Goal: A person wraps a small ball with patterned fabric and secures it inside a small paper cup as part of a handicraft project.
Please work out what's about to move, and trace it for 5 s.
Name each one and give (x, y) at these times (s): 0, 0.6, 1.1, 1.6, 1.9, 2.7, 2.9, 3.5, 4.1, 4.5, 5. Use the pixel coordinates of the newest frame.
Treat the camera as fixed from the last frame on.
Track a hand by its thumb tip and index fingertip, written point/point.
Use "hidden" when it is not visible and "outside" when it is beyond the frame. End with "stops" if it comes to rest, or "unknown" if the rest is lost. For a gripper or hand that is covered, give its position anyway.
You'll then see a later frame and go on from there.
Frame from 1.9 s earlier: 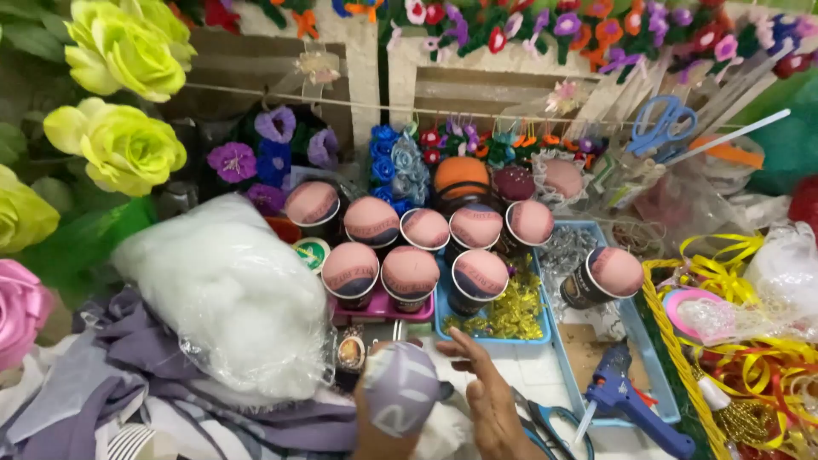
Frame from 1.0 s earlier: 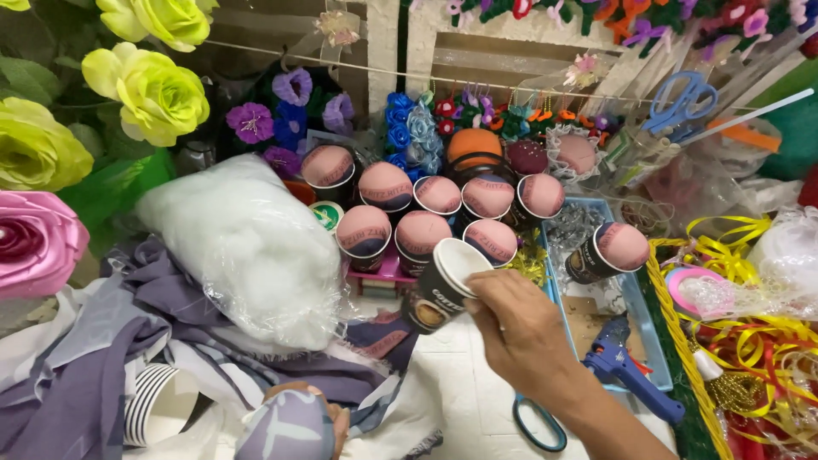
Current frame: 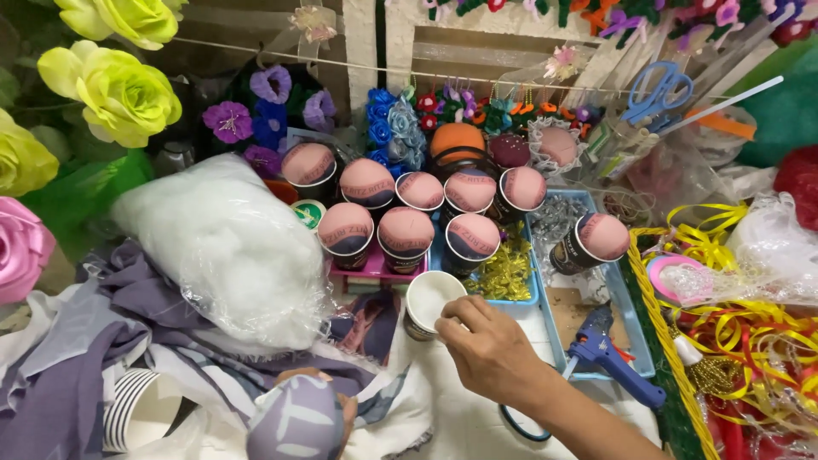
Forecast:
ball wrapped in purple patterned fabric: (297, 420) (365, 359) (361, 346) (368, 355) (380, 357) (371, 360) (386, 359) (470, 398) (490, 371) (477, 371) (488, 367)
left hand: (341, 408)/(319, 404) (424, 352)/(417, 345) (414, 344)/(408, 397) (429, 359)/(430, 388) (436, 363)/(420, 371) (434, 363)/(428, 371) (444, 369)/(429, 363) (463, 420)/(458, 410) (467, 408)/(464, 422) (466, 405)/(479, 389) (483, 423)/(458, 396)
right hand: (448, 324)/(443, 329) (419, 431)/(429, 378) (460, 410)/(454, 414) (440, 408)/(450, 418) (429, 408)/(429, 415) (428, 414)/(427, 412) (435, 416)/(436, 410) (452, 423)/(438, 367) (477, 401)/(452, 364) (467, 406)/(442, 352) (473, 388)/(478, 362)

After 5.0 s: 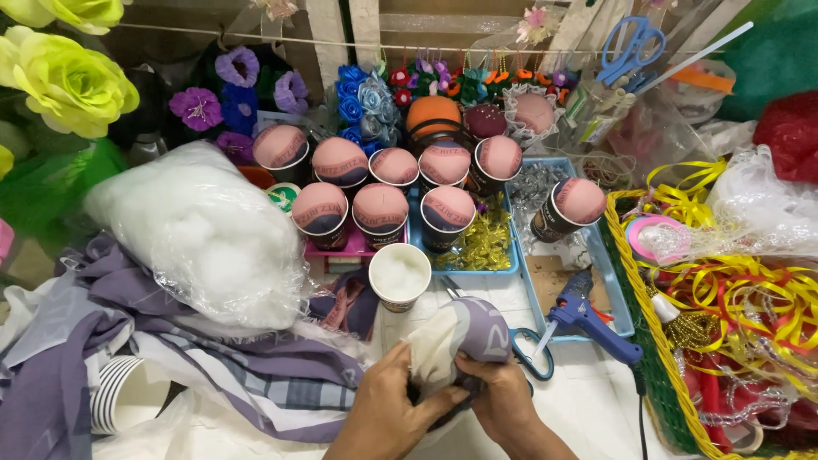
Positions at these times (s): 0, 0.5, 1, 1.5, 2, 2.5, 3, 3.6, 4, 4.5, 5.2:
ball wrapped in purple patterned fabric: (468, 335) (483, 336) (468, 338) (464, 339) (437, 371) (429, 342) (400, 321) (409, 307) (394, 302) (388, 297) (385, 302)
left hand: (459, 387)/(437, 364) (431, 359)/(434, 360) (448, 373)/(444, 384) (460, 387)/(440, 319) (457, 430)/(461, 303) (465, 369)/(481, 344) (433, 342)/(446, 343) (449, 328)/(457, 324) (435, 314)/(448, 324) (427, 307)/(448, 310) (422, 311)/(438, 308)
right hand: (455, 357)/(461, 332) (474, 365)/(476, 337) (465, 361)/(464, 347) (458, 361)/(458, 313) (444, 392)/(434, 363) (447, 357)/(425, 354) (455, 360)/(430, 341) (455, 326)/(432, 270) (430, 398)/(433, 376) (440, 394)/(434, 365) (435, 402)/(438, 364)

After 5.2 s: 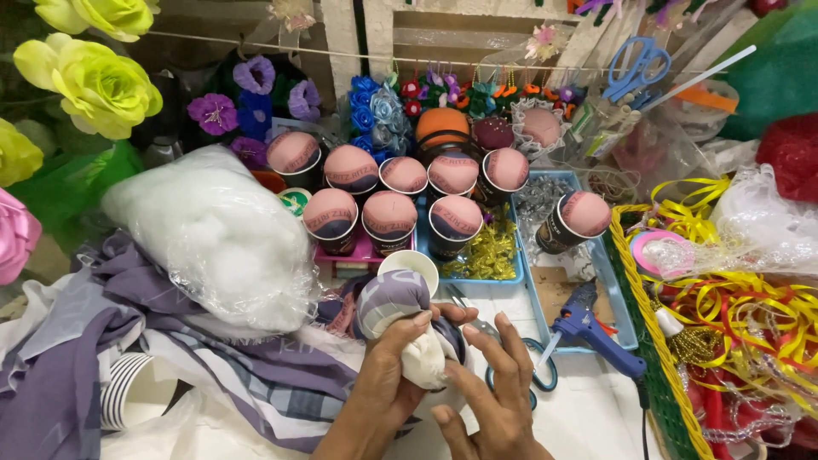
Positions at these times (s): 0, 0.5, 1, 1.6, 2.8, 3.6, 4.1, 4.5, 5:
ball wrapped in purple patterned fabric: (394, 307) (390, 306) (403, 315) (406, 305) (375, 304) (447, 349) (461, 358) (482, 337) (475, 319)
left hand: (429, 316)/(445, 314) (426, 316)/(441, 310) (444, 325)/(454, 312) (441, 319)/(449, 300) (410, 317)/(433, 296) (455, 383)/(464, 357) (477, 390)/(466, 417) (426, 388)/(439, 390) (434, 371)/(421, 298)
right hand: (441, 406)/(444, 369) (440, 397)/(446, 371) (417, 425)/(426, 343) (415, 391)/(418, 345) (466, 341)/(460, 333) (437, 397)/(407, 303) (439, 393)/(411, 352) (466, 370)/(463, 338) (448, 343)/(443, 332)

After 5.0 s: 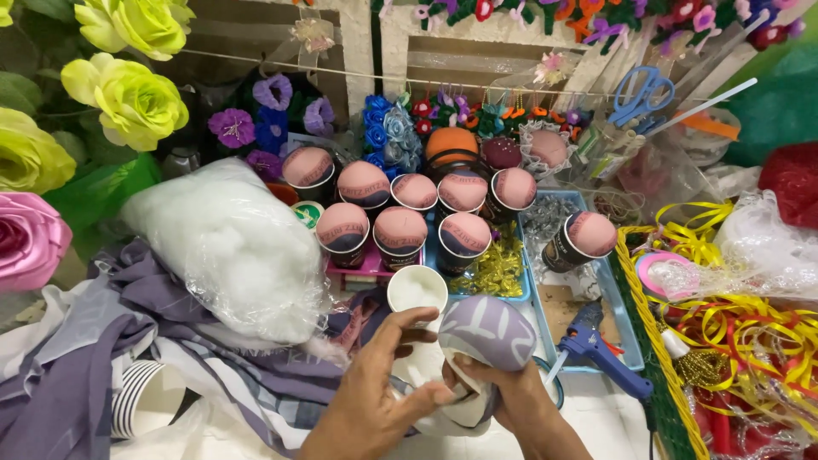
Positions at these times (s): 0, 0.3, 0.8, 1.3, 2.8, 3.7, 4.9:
ball wrapped in purple patterned fabric: (486, 336) (465, 351) (447, 353) (433, 364) (405, 335) (399, 328) (412, 334)
left hand: (450, 386)/(436, 313) (501, 421)/(450, 300) (499, 384)/(476, 314) (478, 401)/(475, 314) (457, 343)/(474, 337) (445, 316)/(438, 343) (456, 328)/(438, 359)
right hand: (458, 359)/(453, 348) (450, 359)/(454, 333) (445, 386)/(453, 322) (473, 371)/(454, 317) (444, 371)/(431, 348) (456, 401)/(458, 372) (458, 397)/(455, 402)

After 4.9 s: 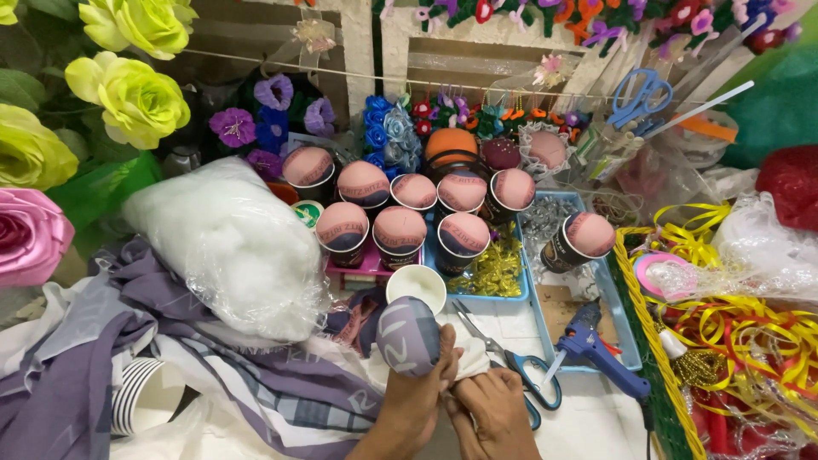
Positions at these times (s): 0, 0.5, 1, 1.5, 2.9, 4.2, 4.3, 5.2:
ball wrapped in purple patterned fabric: (409, 336) (410, 339) (406, 338) (400, 339) (399, 334) (419, 348) (429, 353) (473, 373)
left hand: (453, 330)/(435, 361) (453, 337)/(451, 357) (451, 336)/(449, 343) (448, 333)/(437, 345) (440, 321)/(432, 361) (464, 341)/(452, 369) (465, 345)/(452, 365) (467, 381)/(465, 357)
right hand: (455, 399)/(452, 404) (446, 387)/(446, 386) (442, 393)/(451, 405) (452, 393)/(450, 396) (455, 387)/(457, 400) (472, 387)/(476, 400) (492, 378)/(494, 378) (455, 407)/(470, 334)

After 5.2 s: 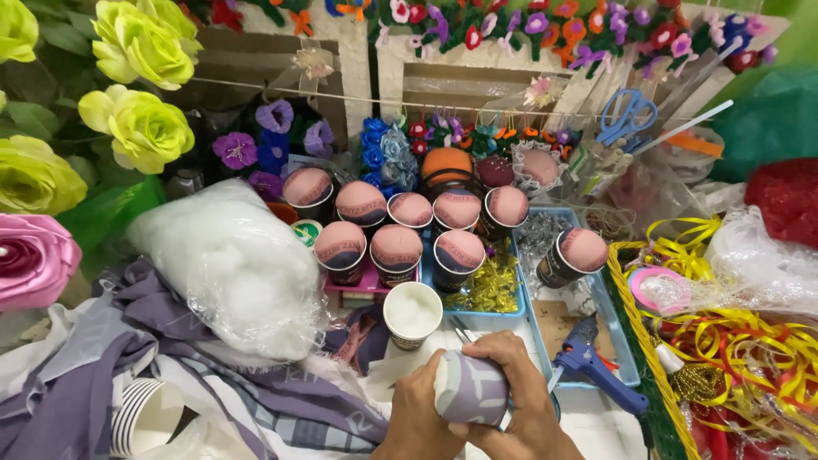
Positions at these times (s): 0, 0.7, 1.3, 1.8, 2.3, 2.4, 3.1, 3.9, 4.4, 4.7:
ball wrapped in purple patterned fabric: (470, 388) (453, 371) (477, 366) (491, 363) (495, 368) (488, 371) (470, 361) (484, 361) (476, 358) (479, 351)
right hand: (452, 422)/(466, 350) (447, 409)/(457, 323) unknown

